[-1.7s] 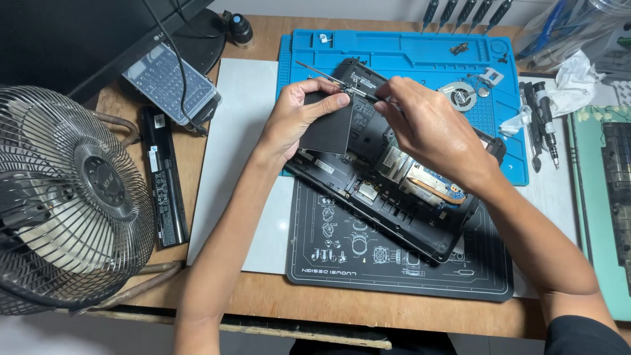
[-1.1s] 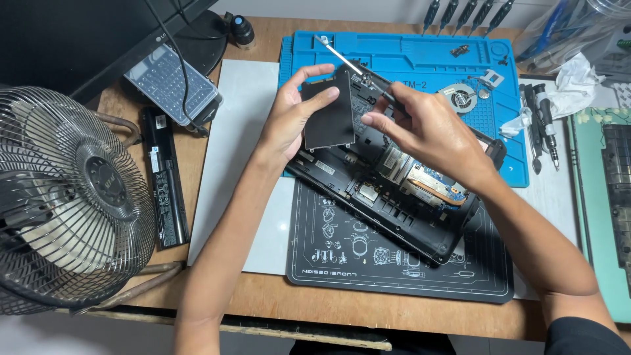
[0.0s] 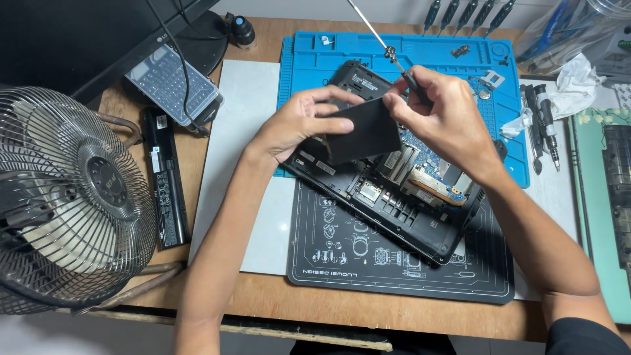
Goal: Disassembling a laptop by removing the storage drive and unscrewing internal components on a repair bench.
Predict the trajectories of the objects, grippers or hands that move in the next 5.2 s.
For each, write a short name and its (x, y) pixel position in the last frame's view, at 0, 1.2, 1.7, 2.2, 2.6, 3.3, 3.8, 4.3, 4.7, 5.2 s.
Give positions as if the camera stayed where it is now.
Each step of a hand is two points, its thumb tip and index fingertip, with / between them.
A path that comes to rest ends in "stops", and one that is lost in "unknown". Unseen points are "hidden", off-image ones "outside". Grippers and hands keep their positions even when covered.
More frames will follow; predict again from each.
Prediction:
black 2.5-inch SSD: (363, 129) (271, 89) (274, 92) (274, 92) (279, 99) (285, 102) (288, 106) (275, 103) (281, 104) (284, 106)
long screwdriver with black handle: (405, 75) (410, 80) (407, 88) (405, 91) (403, 93) (397, 91) (396, 97) (379, 100) (384, 97) (390, 98)
left hand: (351, 125)/(360, 103) (270, 59)/(255, 63) (272, 61)/(255, 65) (273, 60)/(253, 67) (282, 66)/(266, 67) (290, 70)/(266, 69) (297, 73)/(298, 80) (285, 70)/(286, 79) (290, 72)/(292, 80) (296, 75)/(299, 81)
right hand: (387, 96)/(406, 110) (411, 90)/(415, 82) (410, 97)/(415, 91) (411, 101)/(415, 96) (409, 101)/(411, 100) (401, 98)/(403, 98) (400, 99)/(402, 128) (381, 116)/(383, 100) (396, 89)/(405, 128) (388, 113)/(412, 93)

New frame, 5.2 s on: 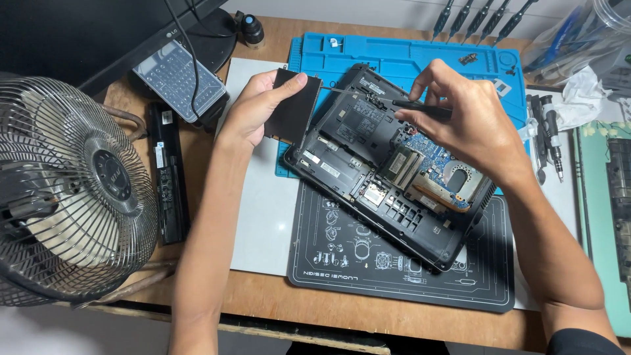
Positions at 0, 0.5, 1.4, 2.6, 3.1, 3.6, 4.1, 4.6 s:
black 2.5-inch SSD: (292, 106) (294, 108) (295, 107) (296, 105) (304, 110) (313, 117) (321, 124) (323, 125)
long screwdriver with black handle: (398, 103) (401, 108) (402, 105) (405, 100) (403, 102) (393, 101) (379, 112) (379, 109)
left hand: (305, 76)/(307, 82) (307, 78)/(307, 81) (308, 87)/(302, 65) (306, 81)/(316, 81) (319, 93)/(319, 92) (331, 102)/(328, 98) (344, 112)/(341, 101) (344, 107)/(343, 101)
right hand: (396, 118)/(421, 98) (401, 123)/(415, 107) (411, 113)/(414, 108) (414, 111)/(421, 98) (409, 113)/(415, 102) (392, 107)/(399, 104) (385, 112)/(381, 122) (388, 110)/(383, 121)

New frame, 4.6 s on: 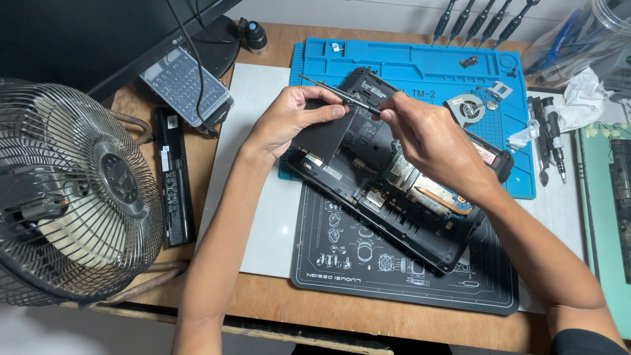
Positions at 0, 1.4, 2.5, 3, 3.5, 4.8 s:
black 2.5-inch SSD: (324, 128) (322, 121) (284, 94) (283, 95) (286, 96) (290, 98)
long screwdriver with black handle: (380, 111) (385, 101) (390, 120) (390, 124) stops
left hand: (344, 110)/(344, 104) (341, 105)/(340, 102) (291, 75)/(293, 52) (290, 75)/(292, 50) (294, 76)/(296, 53) (297, 78)/(297, 57)
right hand: (388, 113)/(384, 124) (392, 112)/(387, 108) (392, 132)/(399, 127) (393, 133)/(395, 132) (391, 135)/(391, 129) (392, 143)/(397, 129)

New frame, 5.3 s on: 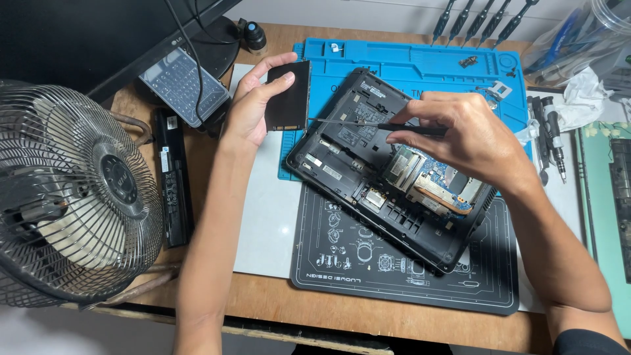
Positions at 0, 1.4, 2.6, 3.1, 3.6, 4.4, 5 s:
black 2.5-inch SSD: (288, 97) (287, 98) (274, 93) (282, 95) (275, 92) (276, 89) (275, 79)
long screwdriver with black handle: (388, 126) (383, 129) (373, 127) (378, 131) (373, 128) (379, 122) (374, 129)
left hand: (293, 77)/(294, 57) (294, 80)/(294, 59) (281, 73)/(282, 54) (290, 75)/(290, 56) (282, 72)/(283, 53) (281, 83)/(275, 37) (273, 58)/(266, 35)
right hand: (391, 144)/(397, 129) (382, 140)/(384, 130) (372, 137)/(379, 132) (380, 133)/(389, 170) (376, 137)/(381, 153) (383, 123)/(380, 144) (378, 128)/(364, 157)

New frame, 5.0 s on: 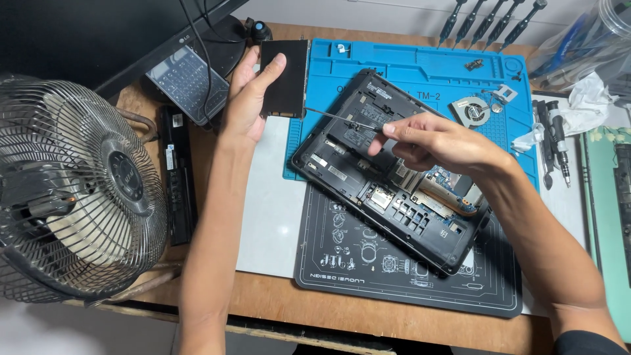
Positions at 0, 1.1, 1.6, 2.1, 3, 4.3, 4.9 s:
black 2.5-inch SSD: (283, 79) (288, 85) (288, 88) (284, 85) (292, 87) (296, 90) (297, 91)
long screwdriver with black handle: (382, 130) (387, 129) (386, 128) (384, 124) (390, 128) (394, 127) (397, 122)
left hand: (282, 58)/(275, 34) (289, 63)/(282, 43) (288, 68)/(272, 52) (285, 65)/(269, 52) (291, 68)/(289, 58) (297, 70)/(291, 49) (297, 72)/(306, 54)
right hand: (386, 129)/(370, 157) (393, 127)/(392, 142) (380, 138)/(384, 126) (386, 129)/(401, 133) (394, 138)/(408, 125) (394, 139)/(408, 120) (399, 131)/(410, 112)

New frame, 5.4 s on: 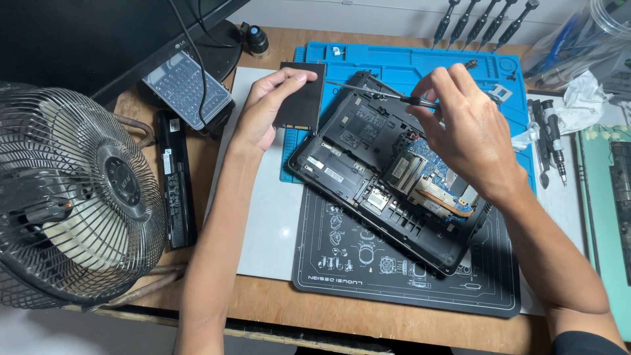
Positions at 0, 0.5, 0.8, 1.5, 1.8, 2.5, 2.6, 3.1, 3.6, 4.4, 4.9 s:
black 2.5-inch SSD: (300, 97) (307, 100) (309, 100) (322, 108) (331, 114) (337, 115) (337, 115) (339, 118) (338, 118) (336, 116) (331, 111)
long screwdriver with black handle: (406, 100) (402, 103) (403, 103) (395, 97) (382, 111) (379, 120) (379, 120) (378, 123) (376, 123) (405, 87) (438, 79)
left hand: (304, 78)/(315, 78) (319, 90)/(319, 87) (320, 91)/(320, 89) (334, 101)/(334, 100) (349, 110)/(346, 100) (350, 115)/(349, 103) (351, 116)/(350, 103) (352, 118)/(349, 103) (352, 121)/(348, 107) (349, 107)/(354, 89) (329, 101)/(328, 62)
right hand: (409, 112)/(420, 97) (405, 116)/(418, 101) (405, 115)/(417, 101) (399, 105)/(405, 104) (392, 115)/(389, 125) (385, 117)/(378, 137) (384, 118)/(377, 138) (380, 119)/(378, 142) (384, 120)/(379, 139) (409, 94)/(411, 97) (439, 87)/(441, 82)

